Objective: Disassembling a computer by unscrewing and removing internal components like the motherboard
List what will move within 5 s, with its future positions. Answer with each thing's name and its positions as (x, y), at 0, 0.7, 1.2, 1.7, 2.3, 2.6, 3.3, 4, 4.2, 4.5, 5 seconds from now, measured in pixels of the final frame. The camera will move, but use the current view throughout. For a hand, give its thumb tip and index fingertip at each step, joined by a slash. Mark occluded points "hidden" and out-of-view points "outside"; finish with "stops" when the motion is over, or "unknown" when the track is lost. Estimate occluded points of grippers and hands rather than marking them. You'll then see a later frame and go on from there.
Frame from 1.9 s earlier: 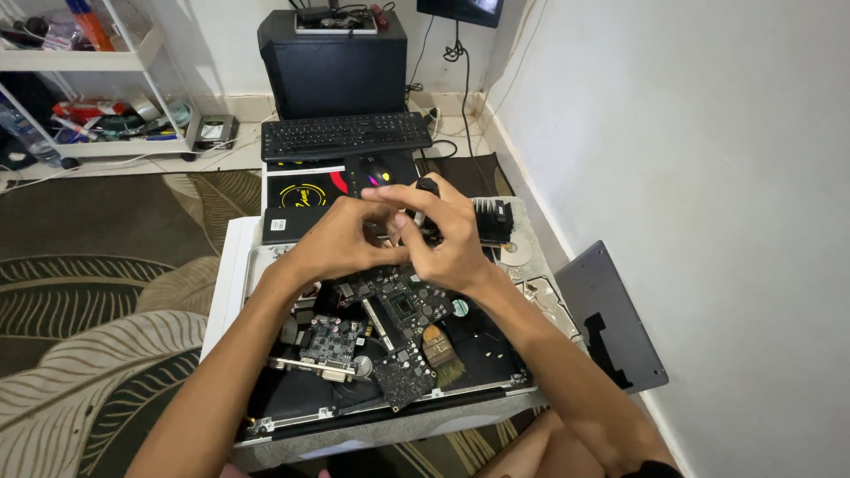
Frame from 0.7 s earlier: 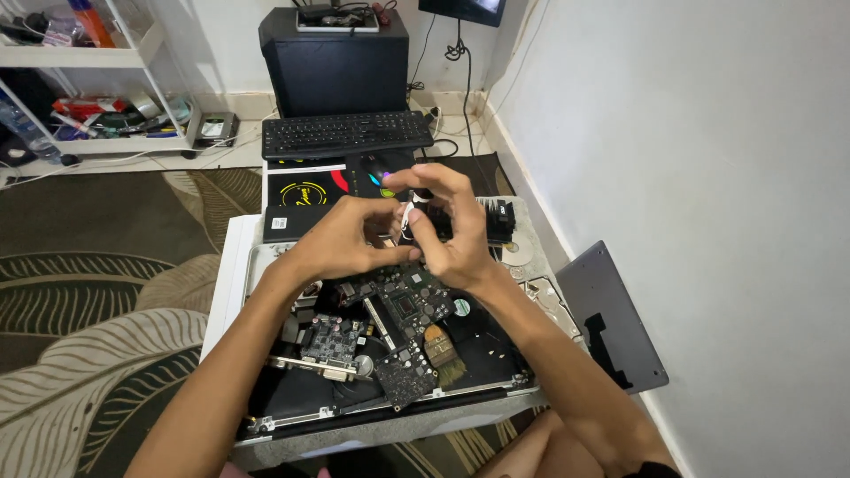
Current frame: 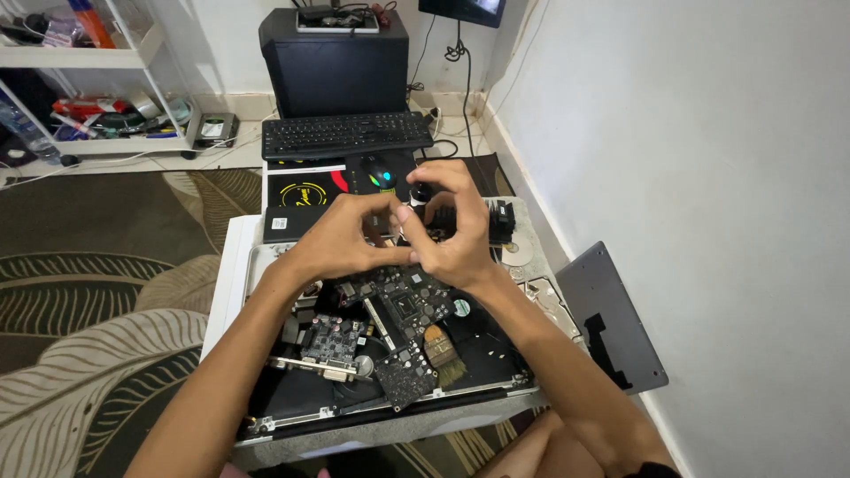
black and white screwdriver: (410, 215) (406, 219) (404, 219) (397, 228) (401, 238) (393, 246) (413, 222) (406, 217) stops
left hand: (413, 259)/(400, 233) (409, 255)/(395, 235) (414, 261)/(401, 239) (411, 278)/(383, 252) (409, 281)/(397, 263) (408, 282)/(388, 265) (409, 260)/(405, 238) (409, 262)/(397, 246) (407, 256)/(395, 242) (406, 261)/(403, 247) (405, 262)/(398, 237)
right hand: (401, 203)/(417, 168) (402, 207)/(398, 180) (397, 214)/(406, 171) (385, 231)/(390, 187) (388, 231)/(392, 226) (378, 244)/(379, 224) (386, 210)/(406, 191) (392, 210)/(405, 176) (385, 213)/(408, 174) (396, 209)/(413, 174) (407, 213)/(398, 174)

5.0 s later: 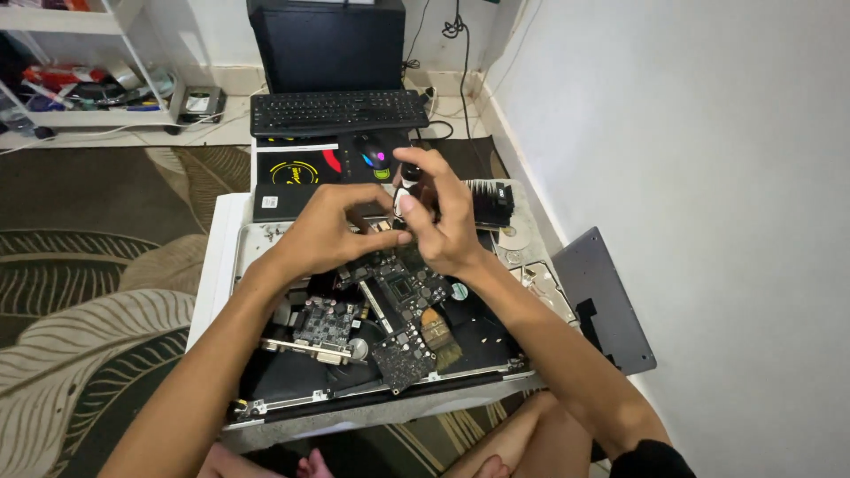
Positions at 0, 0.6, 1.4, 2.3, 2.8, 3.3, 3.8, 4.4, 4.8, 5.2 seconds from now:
black and white screwdriver: (405, 197) (406, 200) (393, 197) (400, 200) (385, 212) (383, 209) stops
left hand: (399, 246)/(393, 220) (398, 247)/(394, 213) (396, 245)/(391, 213) (392, 241)/(389, 218) (385, 248)/(373, 223) (383, 243)/(376, 209) (383, 236)/(380, 207) stops
right hand: (402, 195)/(393, 154) (411, 190)/(414, 162) (395, 190)/(400, 161) (396, 199)/(407, 163) (381, 204)/(389, 177) (375, 209)/(394, 170) (383, 203)/(389, 169) stops

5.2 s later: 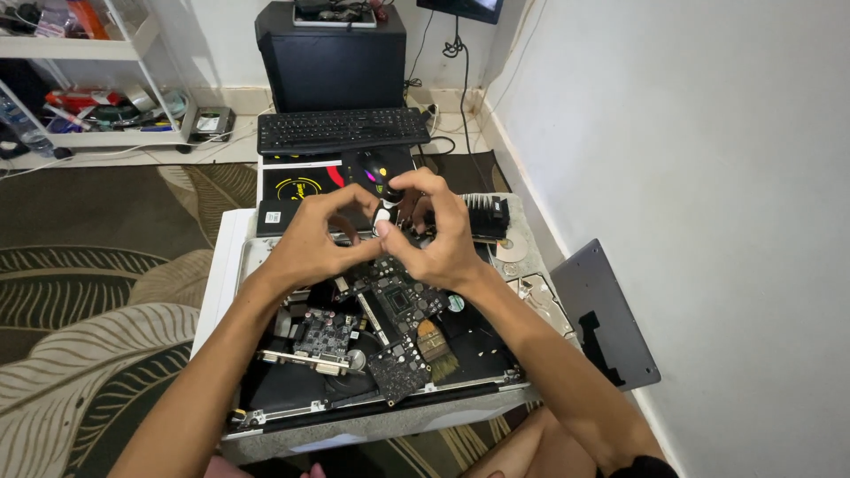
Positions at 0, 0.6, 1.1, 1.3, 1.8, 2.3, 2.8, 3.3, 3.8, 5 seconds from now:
black and white screwdriver: (384, 216) (384, 217) (383, 217) (384, 217) (395, 227) (395, 229) (390, 228) (380, 219) (389, 218) (388, 218)
left hand: (384, 245)/(383, 219) (385, 248)/(381, 220) (382, 247)/(379, 226) (383, 250)/(383, 220) (392, 260)/(389, 232) (390, 272)/(391, 239) (387, 267)/(385, 246) (378, 255)/(374, 235) (389, 257)/(383, 225) (386, 253)/(374, 237)

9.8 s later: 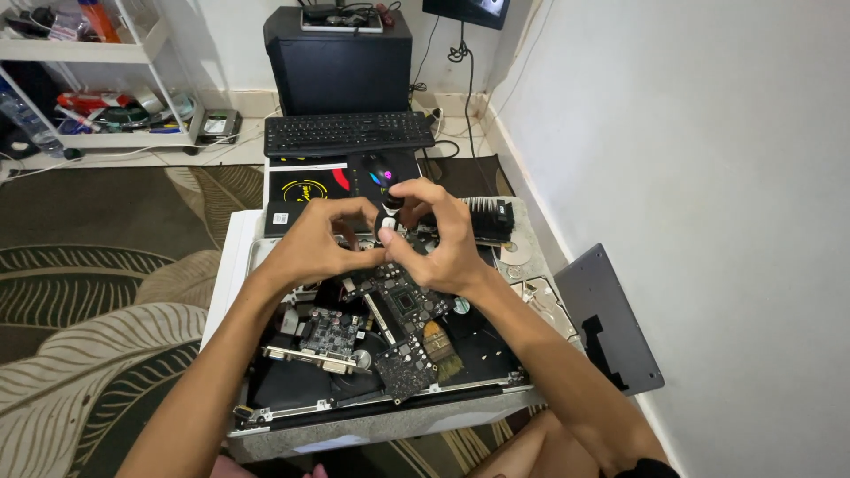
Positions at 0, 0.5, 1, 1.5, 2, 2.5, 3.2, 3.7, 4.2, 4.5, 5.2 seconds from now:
black and white screwdriver: (388, 220) (388, 221) (386, 220) (388, 215) (391, 219) (393, 218) (387, 219) (432, 198) (392, 235) (397, 224) (404, 230)
black laptop motherboard: (402, 315) (402, 315) (402, 315) (402, 315) (402, 315) (402, 315) (402, 315) (402, 315) (404, 315) (409, 317) (430, 328)
graphics card with black fan: (333, 321) (333, 321) (333, 321) (333, 321) (333, 321) (333, 321) (333, 321) (333, 321) (333, 321) (328, 319) (284, 269)
left hand: (385, 258)/(378, 235) (383, 258)/(383, 236) (384, 251)/(384, 224) (389, 248)/(383, 209) (393, 253)/(385, 215) (391, 257)/(391, 225) (383, 253)/(385, 227) (345, 224)/(333, 224) (326, 243)/(322, 254) (339, 248)/(322, 256) (256, 177)/(279, 193)
right hand: (380, 228)/(393, 189) (396, 225)/(394, 195) (393, 225)/(391, 192) (393, 223)/(392, 190) (393, 215)/(400, 186) (384, 224)/(394, 179) (376, 230)/(390, 204) (430, 190)/(412, 172) (370, 269)/(394, 244) (378, 249)/(403, 231) (376, 255)/(401, 248)

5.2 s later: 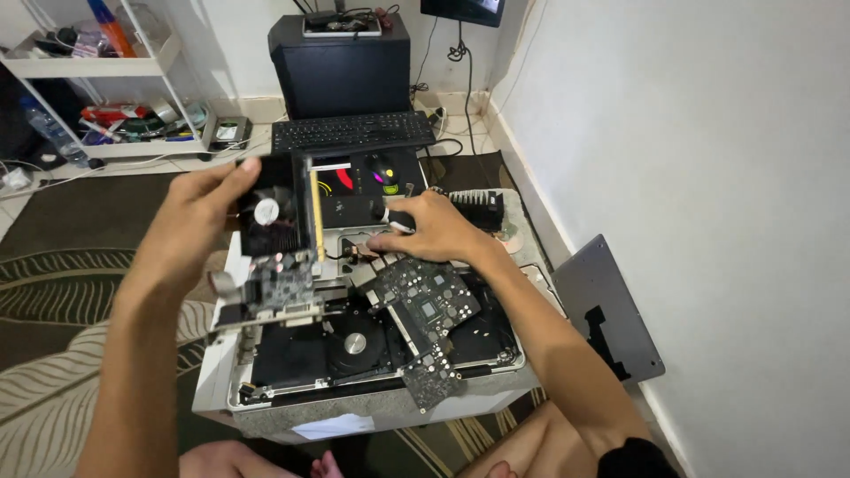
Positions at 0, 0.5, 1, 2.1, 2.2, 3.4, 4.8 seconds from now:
black and white screwdriver: (397, 219) (401, 210) (457, 179) (406, 184) (406, 185) (413, 193) (405, 198)
graphics card with black fan: (275, 248) (354, 199) (328, 215) (324, 241) (325, 243) (329, 232) (323, 234)
left hand: (252, 166)/(276, 183) (353, 124)/(383, 144) (320, 129)/(370, 176) (342, 166)/(356, 185) (344, 167)/(358, 191) (352, 173)/(359, 185) (343, 171)/(348, 183)
right hand: (370, 244)/(395, 237) (373, 224)/(403, 225) (465, 145)/(442, 164) (398, 187)/(413, 170) (397, 187)/(410, 169) (420, 174)/(425, 172) (403, 202)/(411, 174)

